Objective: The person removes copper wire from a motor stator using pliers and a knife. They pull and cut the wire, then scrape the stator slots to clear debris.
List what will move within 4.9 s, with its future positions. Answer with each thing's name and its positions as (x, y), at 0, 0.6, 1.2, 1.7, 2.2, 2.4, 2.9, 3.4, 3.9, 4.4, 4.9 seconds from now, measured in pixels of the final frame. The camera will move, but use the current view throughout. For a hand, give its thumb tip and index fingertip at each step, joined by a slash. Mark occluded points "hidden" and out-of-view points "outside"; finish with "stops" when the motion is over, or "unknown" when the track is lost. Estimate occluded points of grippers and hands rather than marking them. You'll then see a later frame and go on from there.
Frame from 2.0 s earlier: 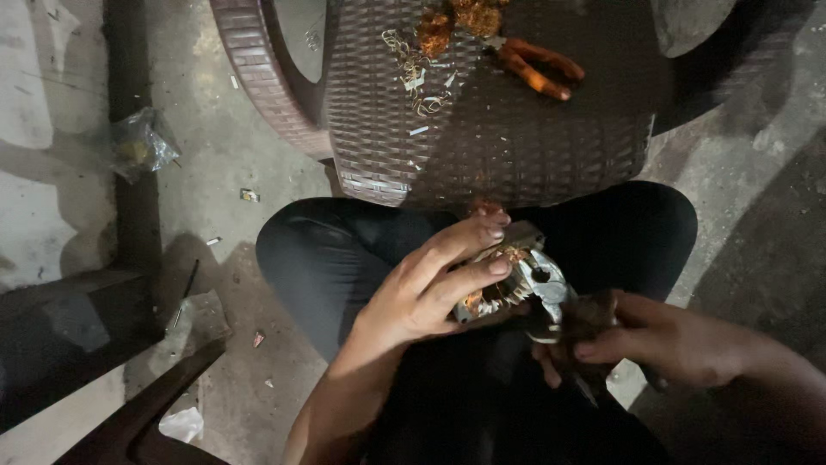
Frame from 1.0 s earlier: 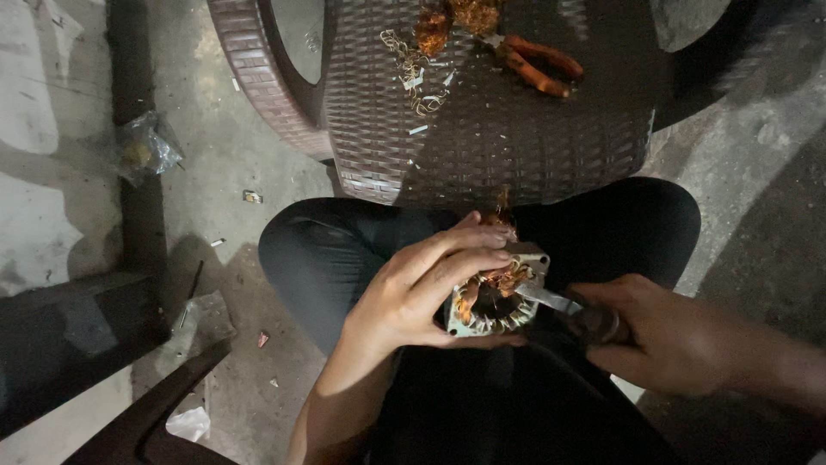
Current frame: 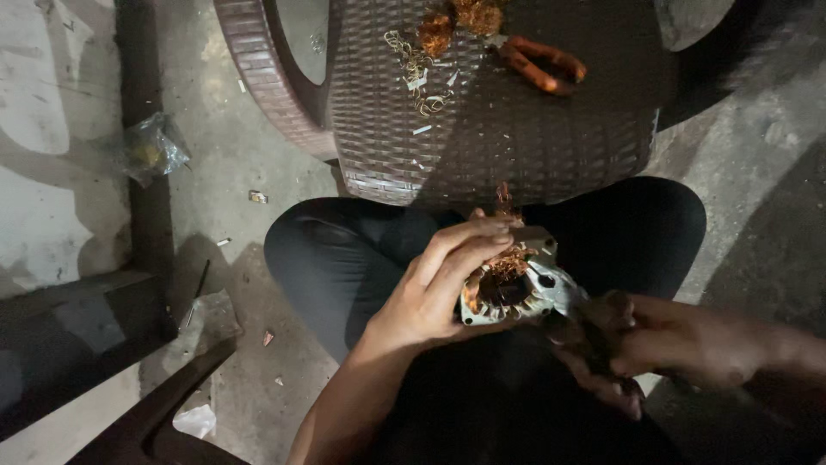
square metal motor stator with copper windings: (506, 279) (489, 247) (499, 249) (498, 256) (495, 259) (492, 257) (489, 257) (491, 260) (494, 264) (494, 267) (478, 280)
dark-handled steel pliers: (581, 318) (558, 306) (498, 249) (503, 258) (498, 256) (496, 255) (495, 254) (498, 256) (502, 259) (500, 268) hidden
left hand: (520, 319)/(503, 243) (527, 299)/(467, 202) (544, 296)/(470, 206) (540, 306)/(490, 227) (534, 306)/(486, 237) (531, 302)/(480, 239) (524, 298)/(474, 231) (523, 311)/(483, 240) (520, 307)/(454, 224) (522, 314)/(471, 226) (506, 338)/(479, 235)
right hand: (611, 364)/(575, 359) (571, 345)/(559, 303) (523, 316)/(499, 290) (524, 323)/(503, 289) (507, 314)/(491, 291) (502, 311)/(486, 280) (503, 310)/(487, 292) (504, 313)/(492, 300) (486, 309)/(481, 273) (483, 308)/(476, 285) (477, 290)/(476, 263)

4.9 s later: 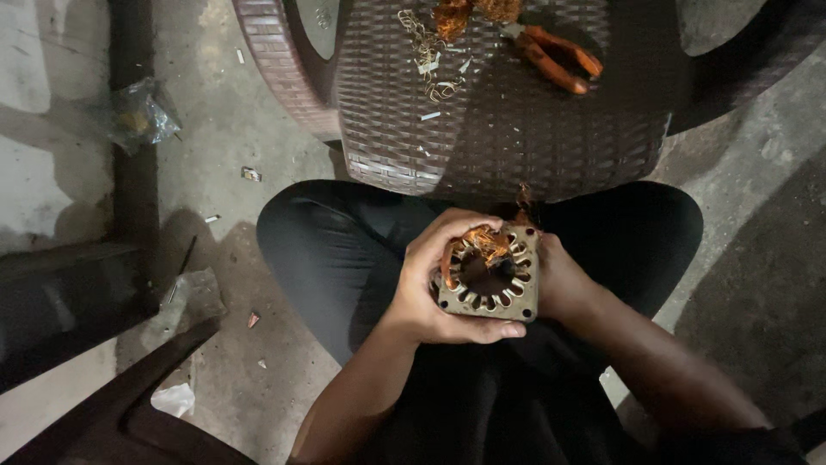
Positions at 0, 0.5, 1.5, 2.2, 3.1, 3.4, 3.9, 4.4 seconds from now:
square metal motor stator with copper windings: (489, 271) (491, 264) (495, 264) (496, 267) (499, 255) (497, 253) (483, 255) (477, 274)
dark-handled steel pliers: hidden hidden (501, 256) hidden hidden hidden hidden (540, 259)
left hand: (514, 332)/(493, 224) (517, 317)/(489, 218) (526, 317)/(489, 220) (523, 327)/(498, 223) (534, 310)/(489, 206) (531, 308)/(488, 203) (516, 310)/(479, 202) (498, 339)/(486, 229)
right hand: (480, 280)/(480, 253) (501, 317)/(481, 277) (480, 290)/(474, 249) (488, 271)/(485, 234) (508, 300)/(491, 245) (501, 296)/(482, 249) (485, 295)/(491, 213) (492, 257)/(490, 227)

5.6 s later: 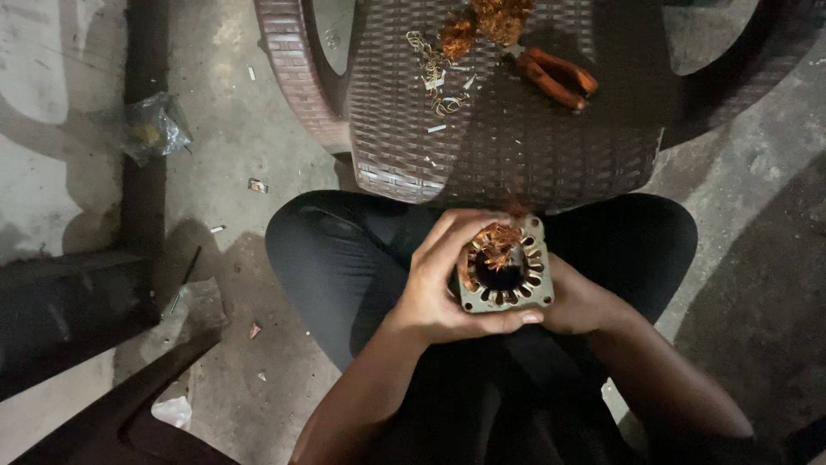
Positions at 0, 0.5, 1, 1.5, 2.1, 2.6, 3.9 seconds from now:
square metal motor stator with copper windings: (503, 265) (493, 261) (483, 267) (504, 284) (490, 256) (506, 272) (513, 272)
dark-handled steel pliers: hidden (500, 259) hidden hidden (572, 284) (577, 312) (561, 328)
left hand: (532, 317)/(503, 219) (525, 307)/(493, 216) (506, 322)/(490, 225) (517, 340)/(509, 239) (507, 297)/(489, 218) (519, 308)/(519, 246) (500, 291)/(533, 257)
right hand: (497, 307)/(482, 268) (486, 302)/(473, 271) (481, 286)/(481, 246) (506, 261)/(506, 235) (568, 324)/(545, 296) (569, 342)/(534, 326) (555, 340)/(542, 338)

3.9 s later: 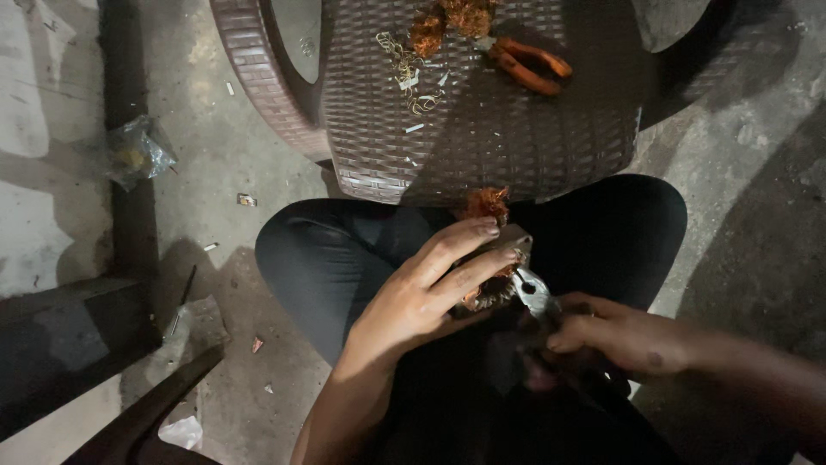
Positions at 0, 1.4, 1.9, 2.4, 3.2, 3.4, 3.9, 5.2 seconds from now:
square metal motor stator with copper windings: (494, 271) (490, 277) (486, 279) (488, 277) (504, 267) (492, 255) (494, 247) (506, 268)
dark-handled steel pliers: (552, 320) (561, 292) (549, 285) (546, 278) (546, 270) (577, 272) (553, 288) hidden
left hand: (485, 291)/(512, 255) (499, 312)/(496, 242) (496, 318)/(495, 241) (492, 283)/(504, 237) (518, 303)/(513, 235) (510, 296)/(496, 222) (525, 295)/(487, 199) (529, 326)/(506, 222)
right hand: (545, 334)/(535, 332) (541, 328)/(531, 294) (564, 313)/(588, 281) (577, 293)/(594, 272) (601, 294)/(602, 272) (625, 302)/(621, 256) (555, 314)/(525, 276) (505, 322)/(494, 271)

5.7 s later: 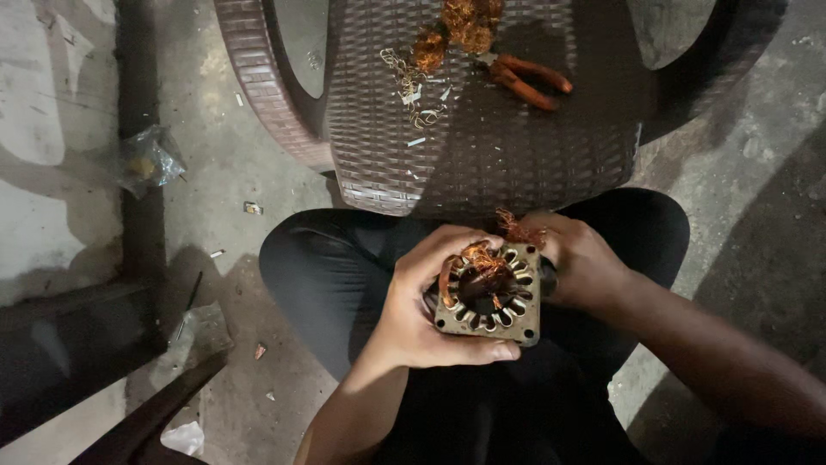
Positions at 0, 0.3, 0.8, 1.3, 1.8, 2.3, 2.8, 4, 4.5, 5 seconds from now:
square metal motor stator with copper windings: (487, 292) (484, 283) (477, 271) (472, 262) (500, 273) (495, 255) (491, 250) (495, 276) (497, 265) (496, 261)
dark-handled steel pliers: (547, 275) (548, 264) (534, 268) (566, 248) (587, 212) (557, 211) (553, 215) (551, 260) (565, 232) (566, 268)
left hand: (510, 355)/(496, 239) (498, 344)/(495, 244) (507, 330)/(472, 226) (506, 308)/(460, 217) (532, 318)/(493, 222) (536, 290)/(478, 207) (532, 285)/(472, 198) (518, 333)/(501, 233) (521, 312)/(498, 223) (527, 316)/(485, 216)
right hand: (514, 288)/(507, 241) (518, 265)/(516, 231) (509, 295)/(482, 235) (564, 283)/(547, 228) (608, 225)/(612, 154) (577, 204)/(590, 140) (591, 171)/(604, 156) (592, 227)/(597, 208) (605, 234)/(609, 168) (558, 287)/(543, 243)

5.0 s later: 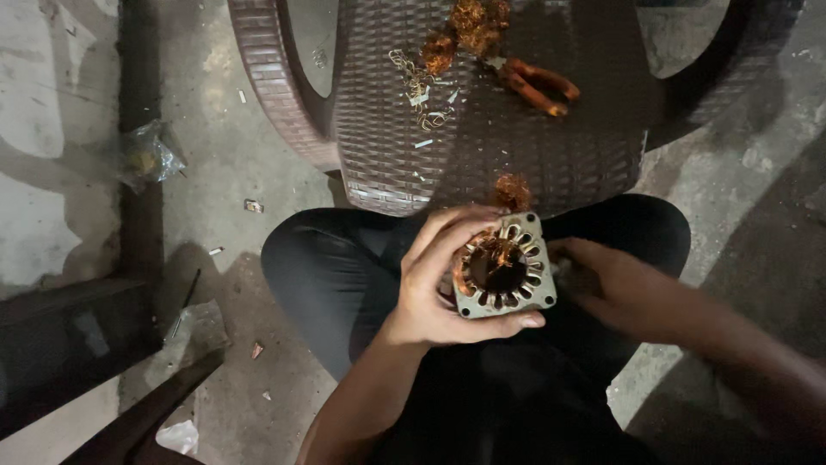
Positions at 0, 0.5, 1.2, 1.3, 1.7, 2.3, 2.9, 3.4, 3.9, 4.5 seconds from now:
square metal motor stator with copper windings: (503, 266) (511, 275) (515, 269) (519, 272) (500, 259) (497, 261) (502, 255) (513, 255) (511, 242) (474, 243)
dark-handled steel pliers: (568, 273) (562, 287) (518, 259) (522, 260) (555, 246) (548, 257) (557, 239) (518, 239) (511, 227) (547, 232)
left hand: (533, 321)/(493, 221) (534, 337)/(509, 229) (540, 324)/(513, 227) (543, 325)/(514, 225) (526, 319)/(496, 219) (533, 313)/(486, 218) (542, 301)/(493, 212) (550, 296)/(495, 216) (555, 270)/(490, 209) (492, 287)/(483, 206)
right hand: (560, 292)/(546, 247) (530, 310)/(512, 264) (512, 319)/(499, 275) (510, 310)/(503, 271) (522, 243)/(518, 201) (516, 291)/(489, 258) (541, 264)/(529, 200) (538, 279)/(517, 221) (522, 266)/(507, 221) (536, 239)/(538, 205)

